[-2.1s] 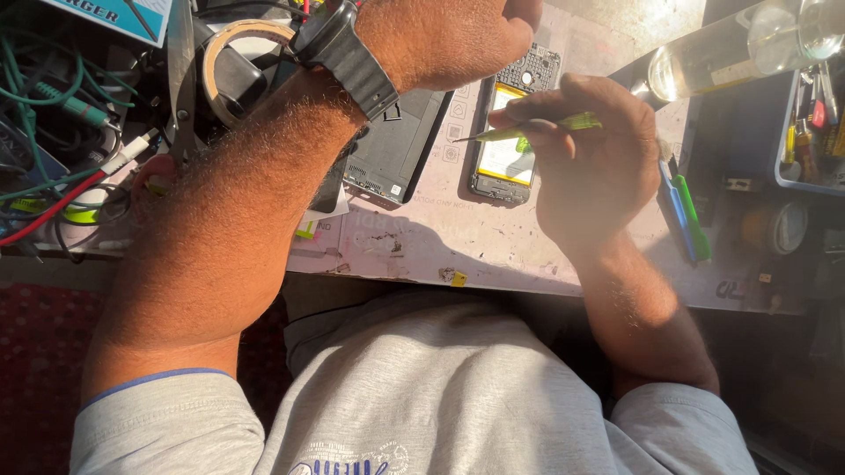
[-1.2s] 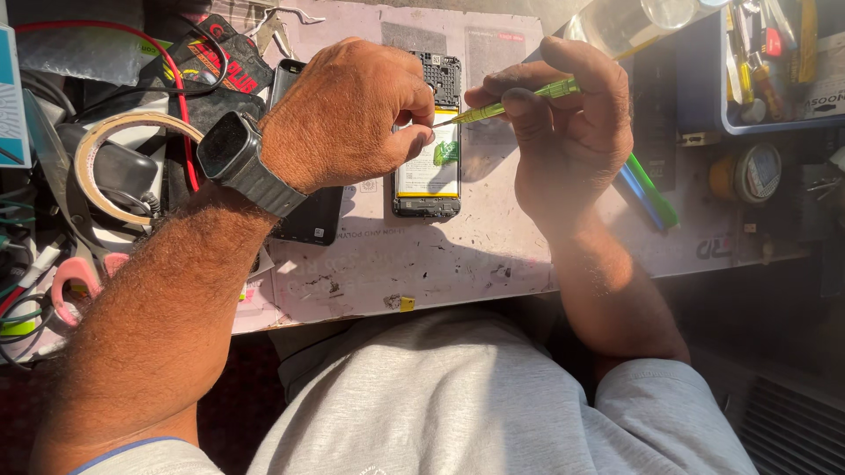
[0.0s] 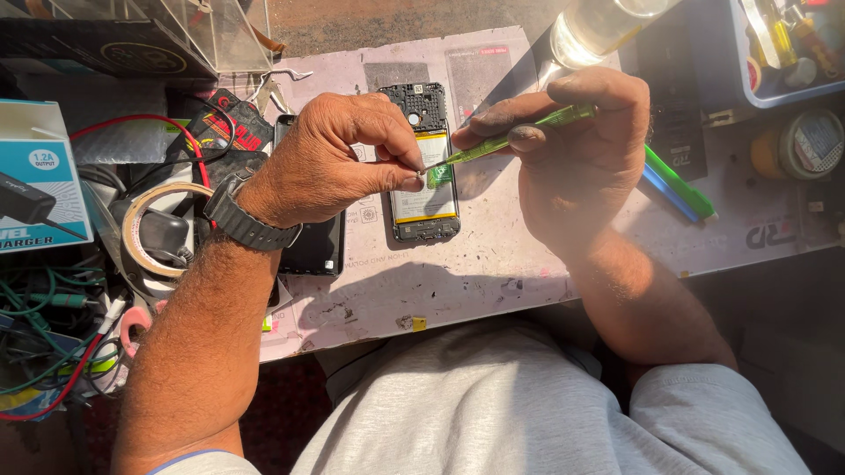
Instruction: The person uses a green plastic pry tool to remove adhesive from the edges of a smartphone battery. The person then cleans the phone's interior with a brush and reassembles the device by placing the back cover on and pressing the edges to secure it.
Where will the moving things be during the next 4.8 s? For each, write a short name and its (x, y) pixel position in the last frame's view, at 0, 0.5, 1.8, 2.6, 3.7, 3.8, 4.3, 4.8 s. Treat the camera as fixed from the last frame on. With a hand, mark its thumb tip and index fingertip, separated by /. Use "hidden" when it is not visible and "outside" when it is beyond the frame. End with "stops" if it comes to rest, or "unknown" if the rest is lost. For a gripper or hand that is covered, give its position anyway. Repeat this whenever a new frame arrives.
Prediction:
green precision screwdriver: (507, 140) (508, 152) (512, 155) (518, 154) (518, 159) stops
right hand: (516, 125)/(560, 92) (509, 141)/(555, 118) (509, 144)/(558, 122) (518, 138)/(570, 121) (515, 141)/(571, 123) (517, 146)/(571, 129) stops

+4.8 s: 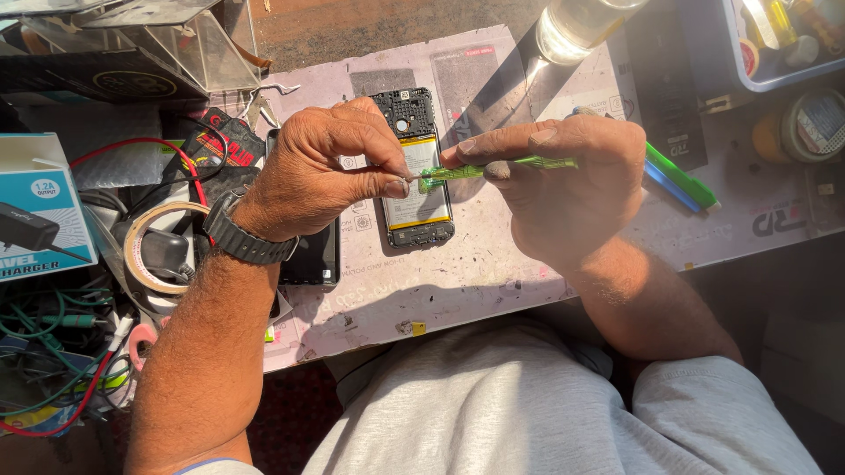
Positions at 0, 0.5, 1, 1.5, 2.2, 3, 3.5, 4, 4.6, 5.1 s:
green precision screwdriver: (496, 166) (490, 165) (491, 152) (479, 208) (514, 175) (472, 196) (429, 226) (381, 233) stops
left hand: (405, 199)/(399, 180) (407, 199)/(397, 182) (405, 190)/(406, 146) (388, 194)/(387, 139) (387, 195)/(382, 136) (386, 193)/(379, 139) (386, 192)/(378, 141) (390, 191)/(382, 141) (394, 188)/(386, 142) (391, 184)/(380, 142)
right hand: (492, 151)/(542, 134) (484, 156)/(540, 134) (494, 139)/(542, 118) (474, 191)/(497, 160) (519, 184)/(544, 113) (519, 255)/(485, 150) (428, 223)/(428, 208) (375, 228)/(381, 206) (390, 230)/(363, 207) (396, 233)/(369, 214)

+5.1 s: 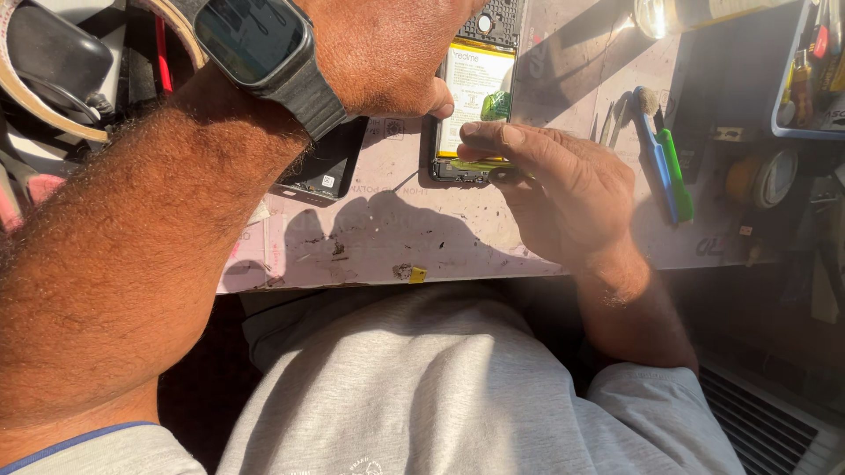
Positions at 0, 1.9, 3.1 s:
left hand: (457, 88)/(469, 22) (445, 71)/(455, 6) (444, 63)/outside
right hand: (480, 163)/(497, 131) (490, 184)/(507, 136) (476, 177)/(487, 146)

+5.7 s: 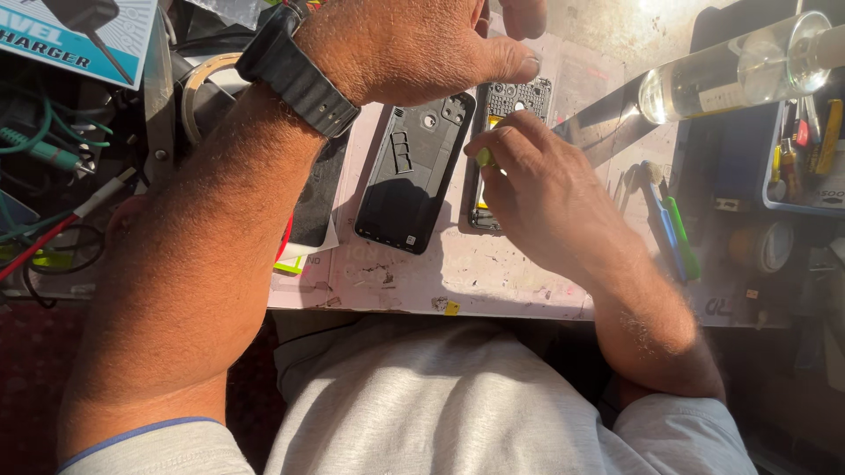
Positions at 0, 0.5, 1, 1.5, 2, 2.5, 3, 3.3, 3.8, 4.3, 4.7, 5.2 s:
green precision screwdriver: (485, 157) (499, 118) (495, 121) (620, 136) (627, 127) (636, 121) (620, 122) (610, 118) (620, 192) (559, 210) (552, 207) (542, 208)
right hand: (479, 179)/(466, 153) (497, 120)/(524, 97) (496, 125)/(509, 97) (640, 133)/(698, 105) (639, 125)/(697, 101) (628, 123)/(738, 88) (654, 143)/(769, 119) (673, 134)/(779, 114) (631, 182)/(720, 152) (558, 212)/(605, 178) (551, 206)/(596, 176) (540, 208)/(581, 179)

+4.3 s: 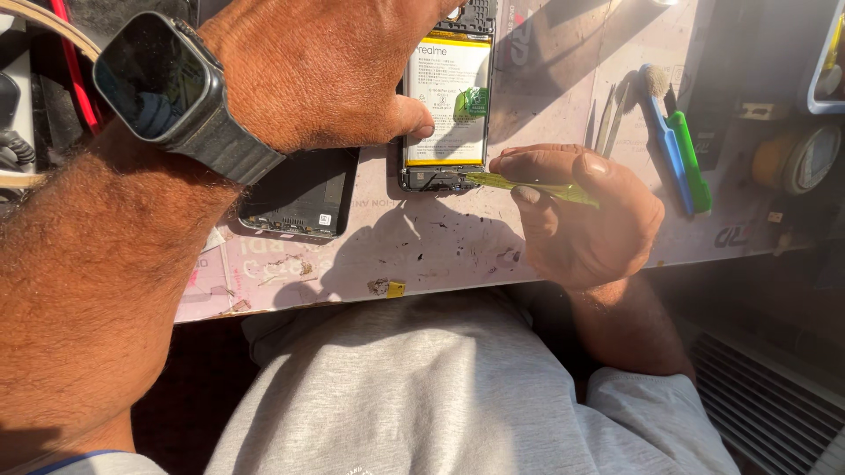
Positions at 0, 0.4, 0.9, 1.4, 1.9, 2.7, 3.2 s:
green precision screwdriver: (531, 186) (520, 182) (505, 185) (478, 191) (483, 187) (487, 187) (477, 185)
left hand: (429, 108)/(425, 18) (426, 112)/(430, 17) (422, 117)/(436, 13) (419, 120)/(444, 4) (418, 116)/outside (423, 123)/(427, 6) (421, 120)/outside
right hand: (533, 180)/(596, 144) (524, 173)/(582, 142) (507, 178)/(559, 147) (471, 181)/(506, 150) (481, 178)/(504, 150) (482, 182)/(502, 152) (483, 187)/(489, 150)

